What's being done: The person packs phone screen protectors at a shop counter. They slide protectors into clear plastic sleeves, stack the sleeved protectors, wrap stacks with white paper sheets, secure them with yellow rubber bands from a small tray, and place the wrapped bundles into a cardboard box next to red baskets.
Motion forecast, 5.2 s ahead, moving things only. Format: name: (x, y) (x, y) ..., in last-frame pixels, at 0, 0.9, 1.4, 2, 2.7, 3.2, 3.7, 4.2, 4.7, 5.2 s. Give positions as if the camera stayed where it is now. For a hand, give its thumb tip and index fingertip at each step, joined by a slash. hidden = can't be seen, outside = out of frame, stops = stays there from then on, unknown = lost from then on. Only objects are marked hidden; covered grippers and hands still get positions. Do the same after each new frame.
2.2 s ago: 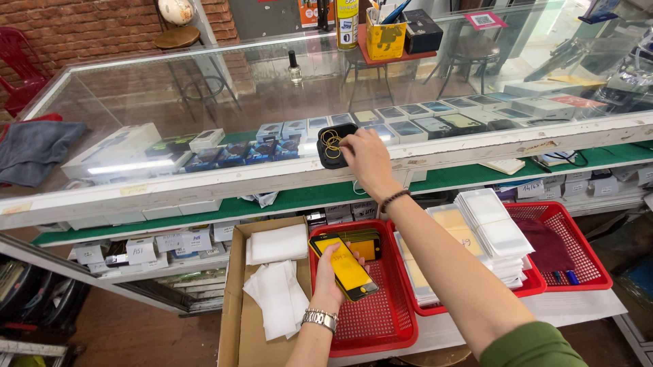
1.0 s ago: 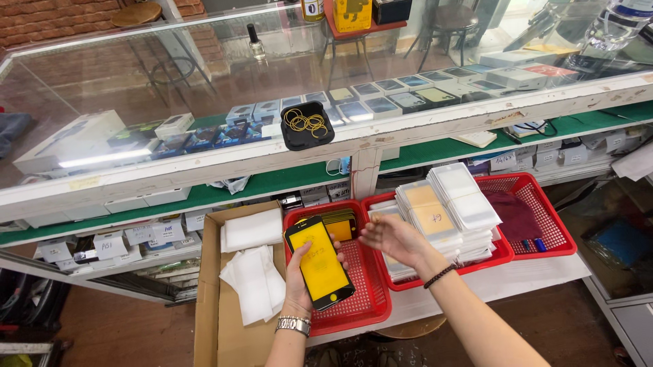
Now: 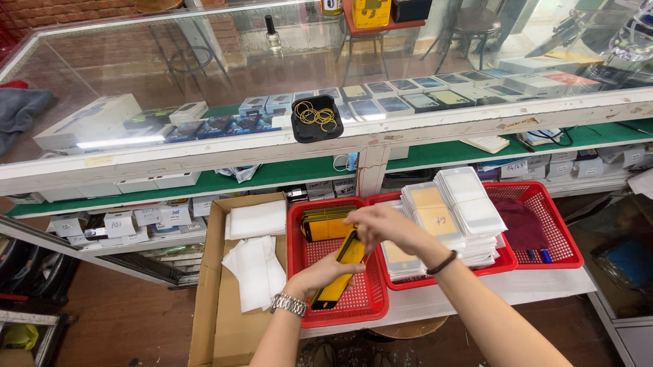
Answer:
stack of yellow and black screen protectors: (340, 269) (334, 261) (323, 229) (327, 231) (332, 232) stops
yellow rubber band: (352, 236) (333, 258) hidden hidden (330, 233) stops
stack of empty white sleeves: (255, 272) (255, 272) (255, 272) (255, 272) (255, 269) (256, 262) (263, 250) (285, 253) (277, 249) (280, 262)
left hand: (362, 268)/(357, 261) (319, 242)/(329, 240) (316, 230)/(323, 230) (318, 231)/(318, 226) (244, 263)/(223, 275) (257, 255)/(248, 258) (248, 242)/(257, 238) (266, 225)/(268, 222) (260, 258)/(242, 233) (253, 276)/(246, 252)
right hand: (354, 218)/(347, 229) (332, 252)/(328, 247) (328, 225)/(318, 214) (326, 233)/(321, 209) (283, 247)/(282, 242) (288, 253)/(289, 247) (258, 230)/(271, 213) (282, 253)/(286, 242) (296, 252)/(294, 243) (297, 267)/(307, 231)

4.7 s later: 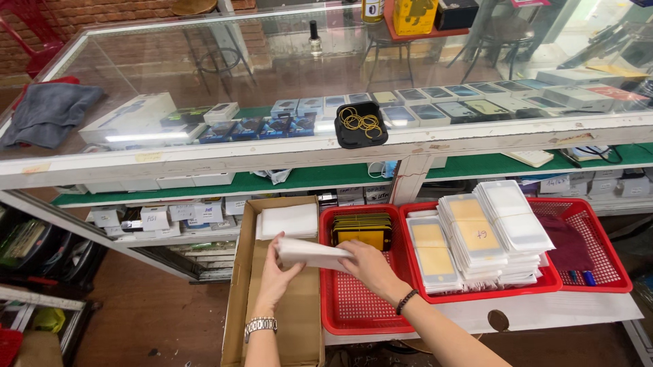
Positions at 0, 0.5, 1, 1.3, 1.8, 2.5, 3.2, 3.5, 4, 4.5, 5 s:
stack of empty white sleeves: (314, 254) (316, 267) (298, 241) (280, 221) (283, 218) stops
bundle of sleeved screen protectors: (473, 226) (473, 226) (473, 226) (473, 226) (473, 226) (473, 226) (473, 219) (480, 227) (439, 270) (413, 277) (376, 267)
yellow rubber band: (472, 220) (472, 220) (472, 220) (472, 220) (472, 220) (472, 220) (474, 220) (482, 222) (442, 248) (411, 191) (367, 121)
left hand: (303, 263)/(284, 236) (294, 280)/(287, 255) (268, 245)/(264, 241) (266, 222)/(257, 220) (274, 214)/(248, 236) (356, 216)/(338, 203) (491, 217)/(472, 218) (499, 218)/(486, 218) (454, 268)/(465, 260) (423, 280)/(442, 269) (380, 268)/(400, 254)
right hand: (341, 259)/(338, 250) (339, 275)/(349, 238) (316, 238)/(317, 229) (306, 226)/(316, 215) (325, 229)/(326, 223) (399, 227)/(400, 222) (500, 235)/(497, 231) (519, 230)/(516, 222) (465, 248)/(468, 254) (427, 196)/(425, 199) (375, 126)/(376, 108)

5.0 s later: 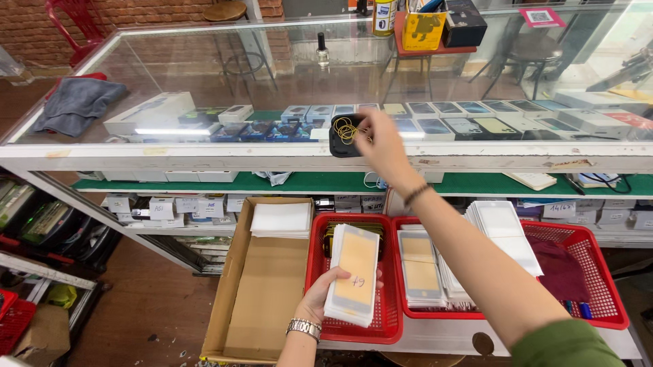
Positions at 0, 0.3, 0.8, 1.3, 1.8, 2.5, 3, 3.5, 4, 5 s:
bundle of sleeved screen protectors: (353, 274) (356, 297) (348, 273) (355, 284) (360, 294) stops
translucent white sleeve marked 6+: hidden hidden (355, 268) (383, 264) (361, 257) (314, 299) (272, 285) (283, 277) (283, 277) hidden
yellow and black screen protector: hidden hidden (355, 269) (383, 264) (362, 260) (365, 236) (328, 288) stops
translucent white sleeve: hidden hidden hidden (355, 284) (363, 297) (363, 297) (363, 297) (355, 285) (350, 265) (285, 279)
yellow and black screen protector: hidden hidden hidden (355, 284) (363, 297) (363, 297) (363, 297) (356, 285) (352, 268) (349, 283)
left hand: (349, 274)/(373, 263) (351, 272)/(376, 286) (348, 255)/(344, 252) (353, 262)/(349, 258) (358, 232)/(362, 235) (328, 274)/(330, 276) (269, 265)/(260, 258) (299, 245)/(286, 226) (345, 239)/(351, 240) (283, 257)/(283, 255)
right hand: (356, 138)/(359, 121) (369, 282)/(359, 264) (360, 267)/(367, 261) (388, 258)/(391, 256) (369, 273)/(365, 267) (384, 222)/(381, 216) (337, 268)/(342, 252) (346, 285)/(363, 254) (352, 257)/(351, 253) (352, 256)/(355, 258)

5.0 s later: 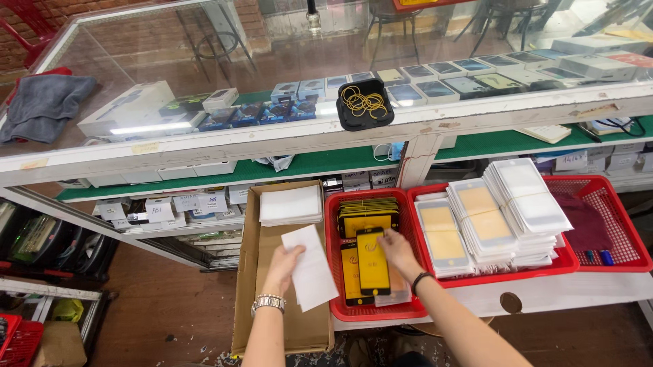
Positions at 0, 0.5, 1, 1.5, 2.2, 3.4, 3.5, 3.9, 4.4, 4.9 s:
yellow and black screen protector: (372, 262) (356, 272) (356, 272) (356, 272) (356, 272) (356, 272) (356, 272) hidden hidden hidden
translucent white sleeve: (393, 280) (393, 280) (391, 265) (382, 263) (383, 256) (308, 261) (294, 261) (302, 272) (296, 274) (296, 274)
yellow and black screen protector: (393, 280) (393, 280) (391, 265) (383, 262) (383, 256) (371, 202) (358, 237) (351, 277) stops
translucent white sleeve: hidden hidden hidden hidden hidden (380, 269) (380, 269) (376, 265) (384, 253) (368, 220)
yellow and black screen protector: hidden hidden hidden hidden hidden (380, 269) (380, 269) (376, 265) (385, 253) (367, 223)
left hand: (305, 245)/(304, 243) (319, 243)/(287, 230) (348, 239)/(339, 228) (348, 233)/(346, 225) (352, 236)/(351, 229) (313, 240)/(316, 239) (295, 240)/(297, 237) (302, 254)/(274, 242) (331, 216)/(319, 203) (359, 195)/(363, 197)
right hand: (377, 234)/(380, 236) (380, 275)/(394, 239) (378, 285)/(396, 241) (380, 271)/(397, 233) (393, 252)/(402, 240) (394, 186)/(394, 178) (373, 214)/(375, 209) (372, 259)/(394, 233) (384, 250)/(400, 235) (376, 219)/(373, 216)

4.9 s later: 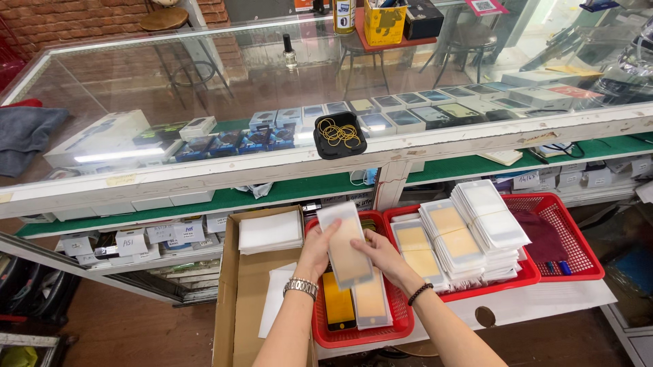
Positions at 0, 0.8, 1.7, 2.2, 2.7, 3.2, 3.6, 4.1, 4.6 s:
translucent white sleeve: (346, 245) (334, 268) (280, 293) (279, 298) (279, 298) (279, 298) (279, 298) hidden hidden
yellow and black screen protector: (346, 247) (337, 260) (336, 300) (336, 300) (336, 300) (336, 300) (336, 300) (336, 300) hidden
translucent white sleeve: (371, 298) (371, 298) (371, 298) (364, 281) (349, 249) (342, 249) (332, 256) (277, 284) (278, 304)
yellow and black screen protector: (371, 298) (371, 298) (371, 298) (364, 281) (350, 251) (340, 239) (331, 239) (351, 234) (335, 302)
left hand: (337, 220)/(341, 221) (339, 248)/(340, 250) (279, 294)/(257, 276) (317, 243)/(299, 224) (342, 220)/(346, 222) (340, 227)/(344, 227) (332, 231)/(334, 228) (277, 259)/(281, 259) (284, 286)/(257, 270)
right hand: (354, 243)/(351, 240) (350, 221)/(348, 224) (340, 253)/(351, 246) (359, 276)/(376, 251) (354, 237)/(351, 233) (351, 229)/(349, 225) (339, 216)/(339, 217) (361, 211)/(359, 207) (348, 278)/(366, 249)

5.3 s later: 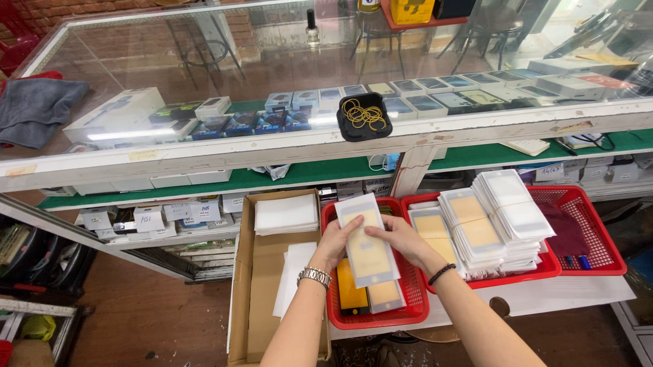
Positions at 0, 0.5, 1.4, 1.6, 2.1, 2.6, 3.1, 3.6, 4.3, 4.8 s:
translucent white sleeve: (366, 241) (358, 230) (294, 286) (297, 281) (292, 281) (292, 281) (292, 281) hidden hidden hidden
yellow and black screen protector: (367, 244) (356, 223) (343, 280) (343, 280) (343, 280) (343, 280) (343, 280) (343, 280) hidden hidden
translucent white sleeve: (385, 291) (385, 291) (385, 291) (375, 273) (380, 267) (340, 232) (340, 252) (292, 280) stops
yellow and black screen protector: (385, 291) (385, 291) (385, 291) (375, 273) (379, 267) (340, 233) (339, 245) (350, 265) (347, 280) (347, 280)
translucent white sleeve: hidden hidden hidden hidden hidden (379, 279) (379, 279) (379, 279) (374, 265) (354, 227)
yellow and black screen protector: hidden hidden hidden hidden hidden (379, 279) (379, 279) (379, 279) (374, 265) (354, 229)
left hand: (359, 216)/(361, 214) (357, 215)/(360, 214) (295, 267)/(277, 258) (306, 257)/(282, 242) (324, 233)/(307, 220) (340, 213)/(343, 214) (350, 238)/(350, 241) (299, 260)/(297, 257) (332, 232)/(317, 217) (351, 211)/(356, 213)
right hand: (369, 229)/(365, 226) (366, 229)/(366, 229) (357, 241)/(367, 234) (366, 271)/(387, 254) (380, 255)/(389, 255) (352, 249)/(347, 246) (358, 214)/(354, 215) (359, 236)/(361, 234) (377, 258)/(389, 240) (367, 234)/(365, 231)

